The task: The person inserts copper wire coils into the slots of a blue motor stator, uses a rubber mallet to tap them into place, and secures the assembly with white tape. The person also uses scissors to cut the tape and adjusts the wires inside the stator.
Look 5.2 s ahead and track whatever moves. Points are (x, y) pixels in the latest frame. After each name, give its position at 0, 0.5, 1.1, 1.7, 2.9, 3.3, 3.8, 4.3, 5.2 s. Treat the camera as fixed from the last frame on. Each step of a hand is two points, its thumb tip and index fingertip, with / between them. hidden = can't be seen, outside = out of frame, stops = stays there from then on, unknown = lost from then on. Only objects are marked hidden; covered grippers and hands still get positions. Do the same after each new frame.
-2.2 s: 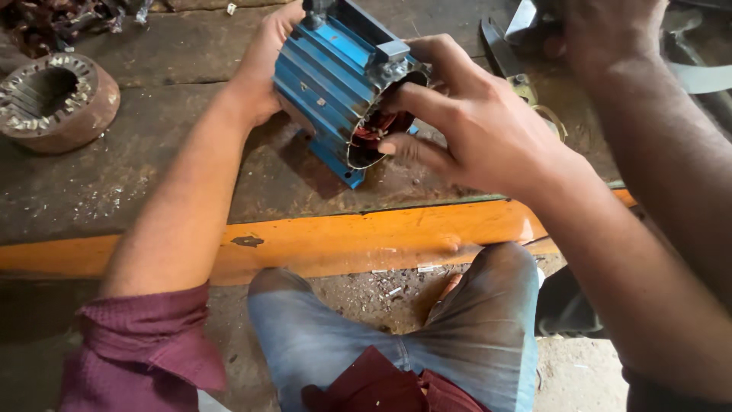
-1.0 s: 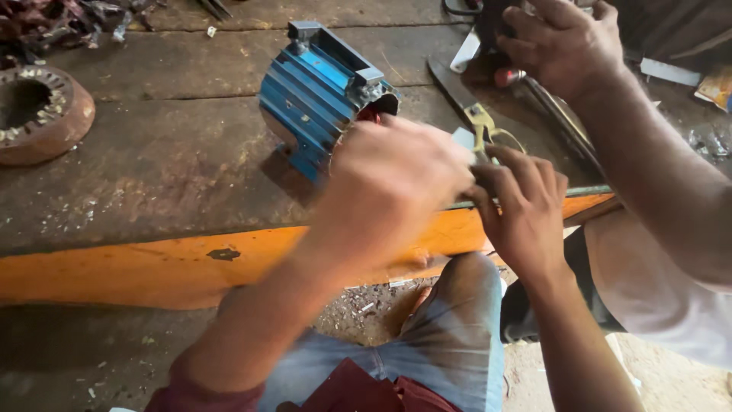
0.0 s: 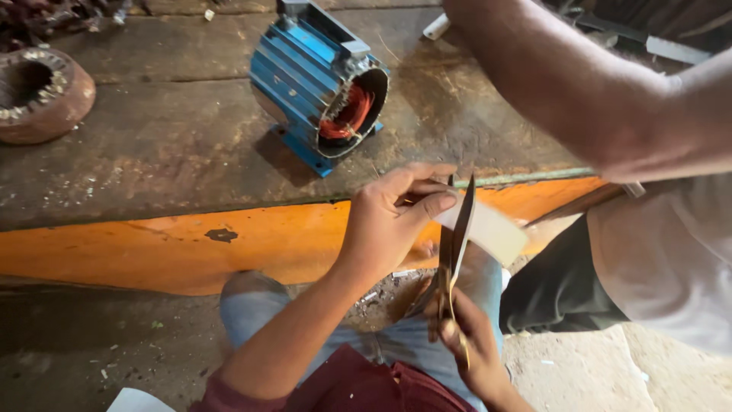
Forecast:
blue motor stator housing: (318, 87) (318, 87) (318, 87) (318, 87) (345, 89) (342, 91) (336, 94) (336, 92) (330, 92)
brass-handled scissors: (450, 269) (451, 268) (458, 277) (478, 124) stops
white insulating tape strip: (483, 225) (495, 213) (510, 220) (492, 107) stops
left hand: (449, 198)/(451, 176) (449, 205)/(445, 199) (457, 207)/(444, 200) (443, 190)/(445, 172) (298, 12)/(299, 18) (328, 55)/(331, 47) (304, 24)/(323, 40) (302, 27)/(316, 41) (320, 64)/(329, 35)
right hand: (446, 328)/(430, 312) (440, 332)/(436, 321) (443, 345)/(441, 340) (496, 177)/(490, 157) (377, 109)/(379, 102) (379, 105)/(381, 103) (376, 98)/(380, 100) (380, 92)/(413, 68) (376, 118)/(397, 73)

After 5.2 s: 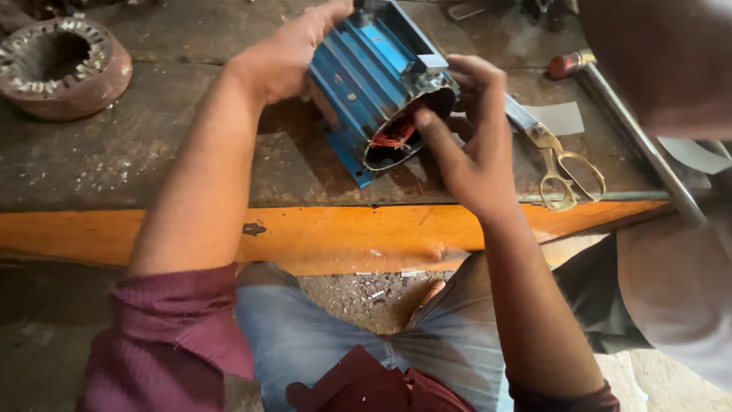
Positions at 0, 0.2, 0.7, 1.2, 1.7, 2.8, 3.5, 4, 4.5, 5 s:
blue motor stator housing: (380, 89) (375, 89) (373, 80) (372, 77) (371, 92) (373, 89) (374, 98) (375, 88) (374, 93) (386, 107)
red-tipped rubber mallet: (620, 112) (620, 112) (620, 112) (620, 112) (620, 112) (620, 112) (620, 112) (620, 112) (619, 112) (560, 215)
left hand: (369, 56)/(380, 23) (327, 11)/(331, 0) (383, 156)/(369, 135) (377, 149)/(362, 147) (347, 136)/(298, 25) (363, 158)/(325, 109) (367, 177)/(354, 151) (350, 171)/(343, 148) (367, 136)/(322, 24) (389, 178)/(322, 65)
right hand: (426, 122)/(457, 74) (422, 141)/(450, 92) (402, 156)/(406, 129) (402, 148)/(410, 134) (499, 120)/(499, 82) (398, 170)/(401, 138) (378, 180)/(402, 157) (385, 174)/(399, 163) (642, 163)/(652, 150) (542, 291)/(562, 250)

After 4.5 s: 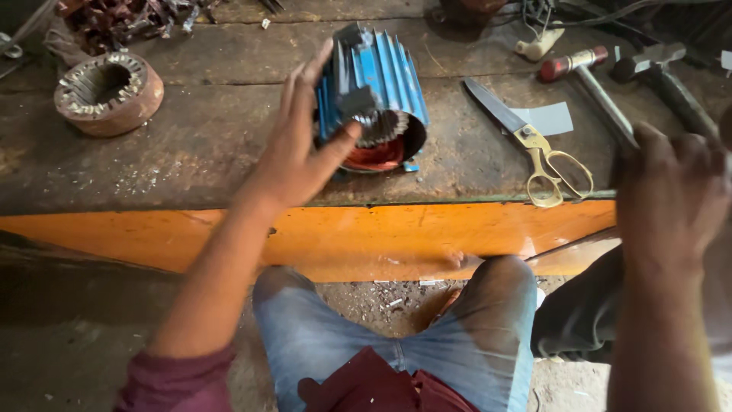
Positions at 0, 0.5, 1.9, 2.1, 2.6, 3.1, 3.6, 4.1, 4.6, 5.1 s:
blue motor stator housing: (371, 100) (381, 111) (377, 106) (375, 105) (376, 105) (342, 94) (367, 144) (360, 144) (353, 145) (353, 146)
red-tipped rubber mallet: (606, 108) (548, 204) (457, 183) (463, 187) (451, 205) (504, 245) (484, 227) (496, 203) (428, 188) (439, 201)
left hand: (365, 138)/(323, 43) (387, 176)/(322, 77) (384, 172)/(326, 76) (393, 183)/(324, 77) (383, 180)/(320, 84) (322, 6)/outside (380, 105)/(383, 95) (366, 95)/(375, 92) (371, 86)/(379, 87) (367, 84)/(378, 87)
right hand: (631, 155)/(640, 142) (535, 276)/(552, 237) (480, 253)/(480, 211) (448, 265)/(454, 224) (459, 276)/(466, 237) (506, 315)/(521, 277) (508, 300)/(514, 265) (480, 266)/(474, 233) (464, 254)/(454, 223) (466, 237)/(449, 206)

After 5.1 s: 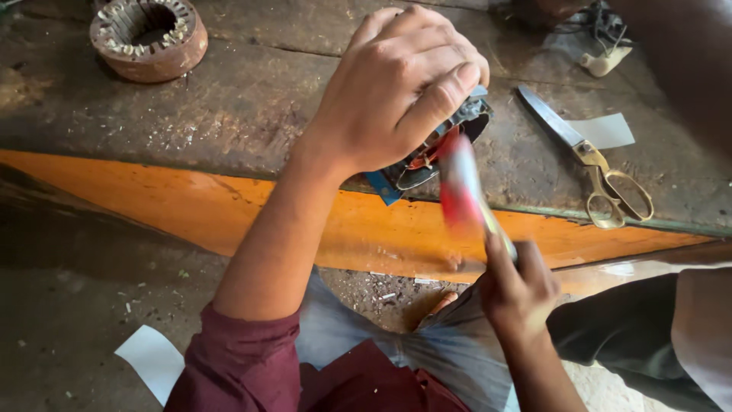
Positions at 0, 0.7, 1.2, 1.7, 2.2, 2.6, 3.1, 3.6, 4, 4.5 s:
blue motor stator housing: (426, 143) (424, 131) (385, 117) (391, 121) (390, 124) (401, 137) (429, 93) (356, 126) (436, 82) (386, 108)
red-tipped rubber mallet: (477, 208) (464, 190) (625, 159) (622, 146) stops
left hand: (460, 80)/(462, 85) (461, 71)/(463, 80) (369, 83)/(388, 67) (383, 91)/(390, 87) (381, 98)/(388, 100) (463, 46)/(453, 56) (478, 23)/(466, 27) (438, 56)/(408, 56) (437, 92)/(416, 79) (374, 165)/(368, 122)
right hand: (503, 250)/(494, 216) (511, 258)/(501, 224) (671, 233)/(667, 204) (429, 152)/(474, 106) (421, 159)/(450, 146) (446, 158)/(472, 111) (440, 172)/(485, 110) (472, 151)/(487, 121) (500, 151)/(502, 140) (491, 157)/(485, 149)

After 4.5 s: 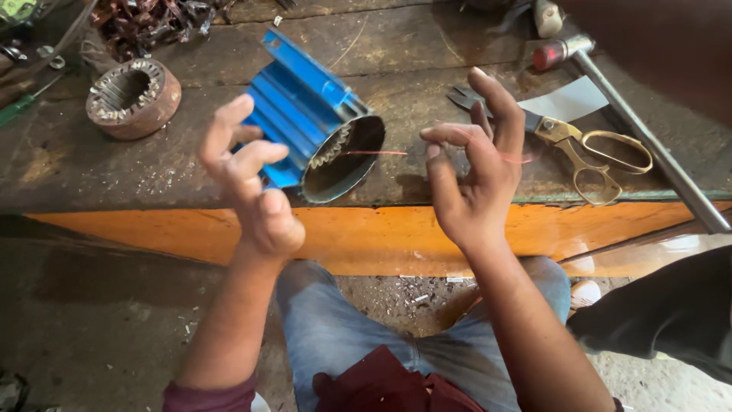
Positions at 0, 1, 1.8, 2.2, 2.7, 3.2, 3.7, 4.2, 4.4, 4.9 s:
blue motor stator housing: (311, 120) (311, 120) (330, 99) (329, 100) (334, 99) (335, 96) (335, 98) (335, 104) (342, 101) (352, 100)
left hand: (272, 190)/(283, 145) (276, 40)/(271, 19) (253, 96)/(285, 81) (250, 94)/(297, 97) (251, 92)/(296, 80) (244, 86)/(308, 77) (294, 70)/(302, 54) (328, 83)/(343, 83) (331, 92)/(347, 80) (335, 95)/(348, 86)
right hand: (438, 150)/(431, 142) (427, 138)/(433, 102) (421, 90)/(417, 60) (388, 146)/(348, 49) (396, 158)/(357, 58) (399, 155)/(369, 75) (405, 154)/(370, 79) (412, 144)/(390, 96) (407, 139)/(391, 98) (423, 151)/(403, 111)

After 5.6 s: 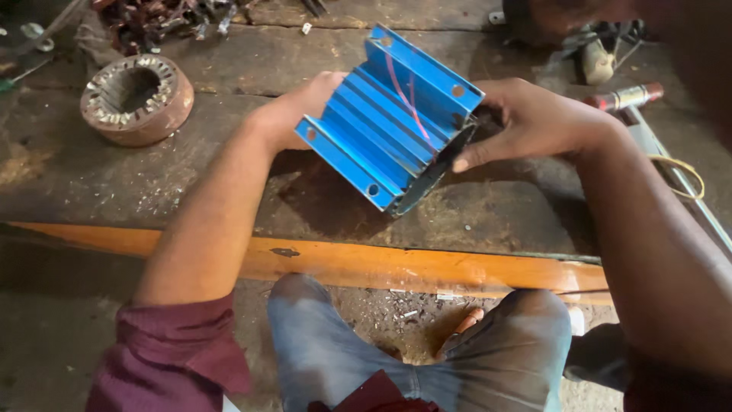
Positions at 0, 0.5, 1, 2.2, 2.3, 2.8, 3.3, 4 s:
blue motor stator housing: (391, 121) (378, 127) (377, 108) (383, 120) (386, 119) (368, 115) stops
left hand: (368, 125)/(377, 107) (344, 65)/(364, 90) (364, 67)/(359, 63) (379, 78)/(373, 54) (366, 93)/(382, 73) (313, 73)/(348, 82) (321, 71)/(314, 104) (325, 76)/(330, 112)
right hand: (462, 170)/(433, 119) (429, 163)/(449, 62) (431, 130)/(458, 82) (429, 142)/(460, 107) (434, 139)/(464, 103) (415, 176)/(424, 152) (402, 192)/(402, 180) (397, 174)/(401, 164)

